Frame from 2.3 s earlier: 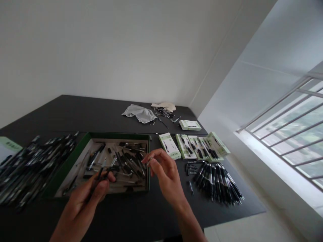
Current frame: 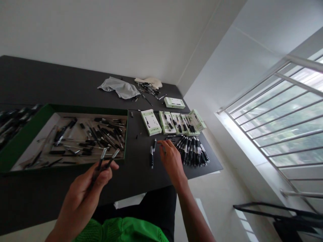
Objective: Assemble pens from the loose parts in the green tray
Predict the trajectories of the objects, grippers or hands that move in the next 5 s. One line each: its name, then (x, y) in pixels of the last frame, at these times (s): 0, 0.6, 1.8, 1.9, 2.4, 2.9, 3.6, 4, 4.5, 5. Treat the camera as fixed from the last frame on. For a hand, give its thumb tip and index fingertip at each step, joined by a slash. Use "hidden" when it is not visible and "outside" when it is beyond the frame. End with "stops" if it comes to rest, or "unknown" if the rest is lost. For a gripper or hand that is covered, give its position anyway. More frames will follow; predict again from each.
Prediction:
black pen barrel with clear end: (107, 165) (119, 163) (126, 168) (126, 168) (119, 175) (121, 177) (126, 173) (122, 173) stops
black pen barrel with clear end: (99, 165) (112, 165) (122, 168) (122, 168) (125, 166) (128, 167) (123, 172) (115, 173) stops
black pen grip with silver tip: (154, 144) (151, 139) (149, 147) (149, 147) (140, 154) (142, 157) (152, 150) (172, 137) (176, 140) (170, 138)
left hand: (107, 171)/(112, 168) (119, 168)/(125, 165) (126, 173)/(125, 184) (125, 172)/(129, 175) (128, 174)/(131, 181) (131, 177)/(133, 185) (127, 177)/(132, 184) (121, 178)/(124, 185) (120, 180)/(127, 176) (119, 180)/(120, 186)
right hand: (161, 146)/(157, 144) (151, 135)/(151, 134) (156, 142)/(153, 139) (156, 142)/(153, 139) (143, 151)/(141, 149) (144, 154)/(142, 153) (161, 145)/(158, 143) (175, 129)/(166, 136) (176, 131)/(166, 136) (178, 132)/(169, 137)

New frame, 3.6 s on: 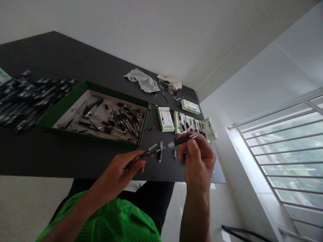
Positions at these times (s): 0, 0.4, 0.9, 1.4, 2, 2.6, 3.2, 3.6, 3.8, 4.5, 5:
black pen barrel with clear end: (144, 156) (141, 154) (141, 154) (139, 154) (120, 146) (118, 143) (123, 144) (120, 143) (121, 141) stops
black pen barrel with clear end: (142, 154) (136, 153) (135, 153) (134, 153) (114, 144) (111, 141) (116, 142) (114, 141) (113, 140) stops
black pen grip with silver tip: (182, 140) (200, 134) (208, 135) (199, 134) (164, 130) (161, 129) (173, 126) (168, 130) (162, 134) (166, 133) (169, 132)
left hand: (146, 159)/(147, 167) (141, 159)/(141, 166) (140, 159)/(144, 159) (139, 159)/(137, 165) (119, 150)/(122, 155) (116, 148)/(121, 148) (121, 148)/(125, 148) (118, 147)/(122, 151) (118, 145)/(122, 150) (118, 144)/(122, 147) (120, 145)/(124, 147)
right hand: (189, 137)/(186, 136) (203, 128)/(192, 132) (207, 128)/(194, 131) (207, 130)/(195, 134) (161, 129)/(162, 132) (161, 128)/(163, 131) (173, 126)/(171, 124) (165, 132)/(163, 131) (164, 133)/(162, 131) (166, 134)/(163, 132) (173, 132)/(170, 132)

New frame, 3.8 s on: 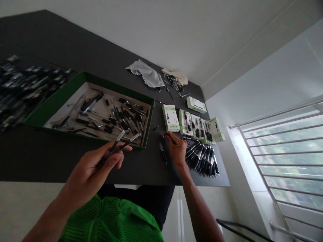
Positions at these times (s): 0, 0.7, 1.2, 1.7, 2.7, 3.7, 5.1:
black pen barrel with clear end: (123, 146) (123, 145) (124, 144) (133, 142) (124, 135) (100, 123) (101, 126)
black pen barrel with clear end: (114, 145) (115, 145) (116, 143) (125, 141) (117, 135) (95, 123) (94, 126)
black pen grip with silver tip: (167, 136) (172, 135) (177, 136) (191, 148) (245, 162) (166, 141) hidden
left hand: (120, 152)/(124, 156) (121, 151)/(124, 153) (123, 152)/(126, 153) (136, 154)/(136, 147) (127, 150)/(130, 152) (106, 131)/(108, 133) (107, 135)/(111, 136)
right hand: (169, 134)/(166, 132) (171, 136)/(168, 133) (181, 135)/(177, 134) (192, 146)/(185, 139) (248, 161)/(243, 162) (169, 138)/(164, 138) unknown

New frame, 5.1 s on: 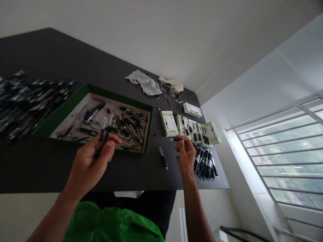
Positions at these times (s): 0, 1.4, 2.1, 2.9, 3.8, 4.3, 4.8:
black pen barrel with clear end: (107, 134) (146, 167) (148, 170) (151, 174) (163, 179) (164, 182) (167, 181)
black pen barrel with clear end: (101, 134) (150, 162) (163, 156) hidden hidden hidden (178, 169)
black pen grip with silver tip: hidden (191, 150) (181, 154) (168, 165) (175, 171) stops
left hand: (113, 142)/(116, 143) (150, 173)/(154, 168) (154, 175)/(157, 171) (160, 179)/(162, 173) (175, 184)/(172, 189) (176, 186)/(176, 185) (178, 186)/(177, 188)

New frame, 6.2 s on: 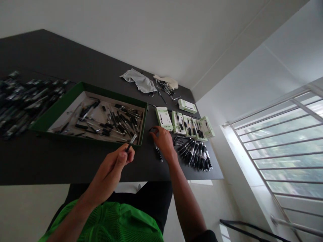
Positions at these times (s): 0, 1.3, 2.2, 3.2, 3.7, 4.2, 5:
black pen barrel with clear end: (129, 146) (140, 141) (137, 142) (130, 140) (85, 126) (67, 119) (103, 122)
left hand: (128, 149)/(129, 162) (141, 145)/(140, 153) (142, 149)/(137, 153) (133, 141)/(125, 153) (93, 130)/(90, 146) (69, 120)/(71, 137) (102, 126)/(106, 131)
right hand: (151, 132)/(152, 128) (178, 150)/(177, 150) (168, 147)/(165, 146) (173, 152)/(173, 148) (157, 137)/(155, 136) (125, 125)/(126, 127) (124, 129)/(125, 124)

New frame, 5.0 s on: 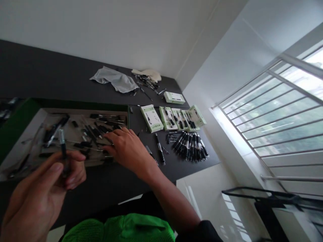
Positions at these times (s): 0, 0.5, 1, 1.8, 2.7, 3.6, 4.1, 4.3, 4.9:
black pen barrel with clear end: (64, 151) (93, 154) (118, 157) (141, 180) (137, 190) (151, 184) (158, 181) (161, 178) hidden
black pen grip with silver tip: hidden hidden (175, 119) (171, 153) (155, 174) (164, 172) (169, 169) (172, 166) (215, 153)
right hand: (101, 147)/(103, 141) (181, 129)/(178, 128) (176, 122)/(174, 121) (169, 159)/(167, 151) (152, 180)/(149, 153) (163, 181)/(158, 161) (166, 175)/(168, 166) (169, 170)/(172, 162) (212, 155)/(219, 147)

